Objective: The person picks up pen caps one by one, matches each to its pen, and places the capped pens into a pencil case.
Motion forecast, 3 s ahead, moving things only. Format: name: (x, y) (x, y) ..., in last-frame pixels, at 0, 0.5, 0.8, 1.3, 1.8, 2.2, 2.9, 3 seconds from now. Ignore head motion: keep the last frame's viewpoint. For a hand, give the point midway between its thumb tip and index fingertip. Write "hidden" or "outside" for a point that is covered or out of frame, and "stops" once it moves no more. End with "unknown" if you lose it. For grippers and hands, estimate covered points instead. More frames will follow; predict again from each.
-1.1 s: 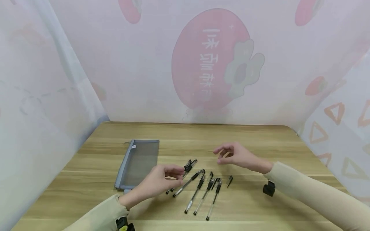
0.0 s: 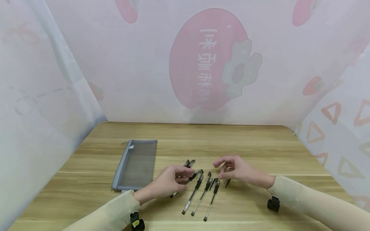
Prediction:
left hand: (187, 179) (185, 180) (183, 180) (183, 180) (181, 182) (180, 180) stops

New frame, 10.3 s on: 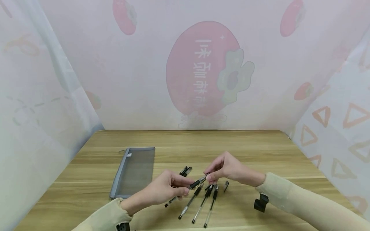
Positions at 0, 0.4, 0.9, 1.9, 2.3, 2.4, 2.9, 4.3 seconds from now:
black gel pen: (187, 189) (190, 188) (189, 188) (188, 189) (188, 186) (187, 185) (186, 183) (193, 171)
clear pen cap with black clip: (202, 179) (205, 178) (205, 178) (205, 180) (204, 175) (203, 175) (201, 175) (209, 164)
left hand: (188, 186) (191, 185) (190, 185) (192, 185) (192, 181) (191, 179) (190, 179) (183, 176)
right hand: (201, 176) (204, 175) (202, 176) (203, 177) (203, 173) (202, 173) (200, 173) (206, 164)

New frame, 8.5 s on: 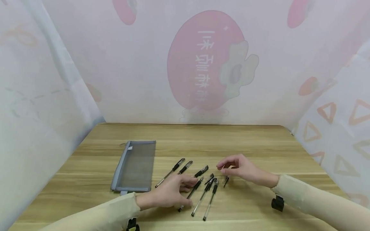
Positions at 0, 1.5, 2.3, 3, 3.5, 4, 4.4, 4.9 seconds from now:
black gel pen: (191, 194) (188, 186) (187, 190) (184, 189) stops
left hand: (191, 190) (183, 185) (183, 188) (179, 187) (178, 186) unknown
right hand: (215, 169) (213, 168) (211, 168) (207, 173) (206, 175) (205, 175) (206, 174) (205, 170)

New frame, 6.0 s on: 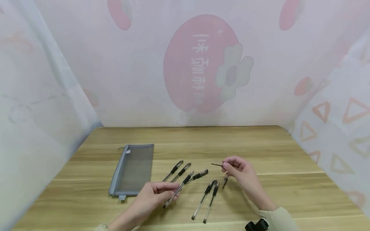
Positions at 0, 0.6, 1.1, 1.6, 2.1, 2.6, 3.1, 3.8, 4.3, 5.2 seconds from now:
black gel pen: (179, 190) (183, 193) (184, 196) (185, 197) (184, 192) (185, 187) (184, 188) (184, 189) (183, 190) (193, 184)
clear pen cap with black clip: (220, 165) (208, 175) (208, 177) (203, 183) (203, 181) (203, 178) (202, 179) (202, 182) (201, 183) (209, 172)
left hand: (173, 188) (176, 193) (177, 195) (177, 194) (176, 190) (175, 190) (174, 190) (172, 192) (172, 193) (184, 189)
right hand: (217, 163) (205, 173) (205, 172) (201, 179) (201, 177) (202, 174) (201, 176) (200, 179) (199, 180) (208, 169)

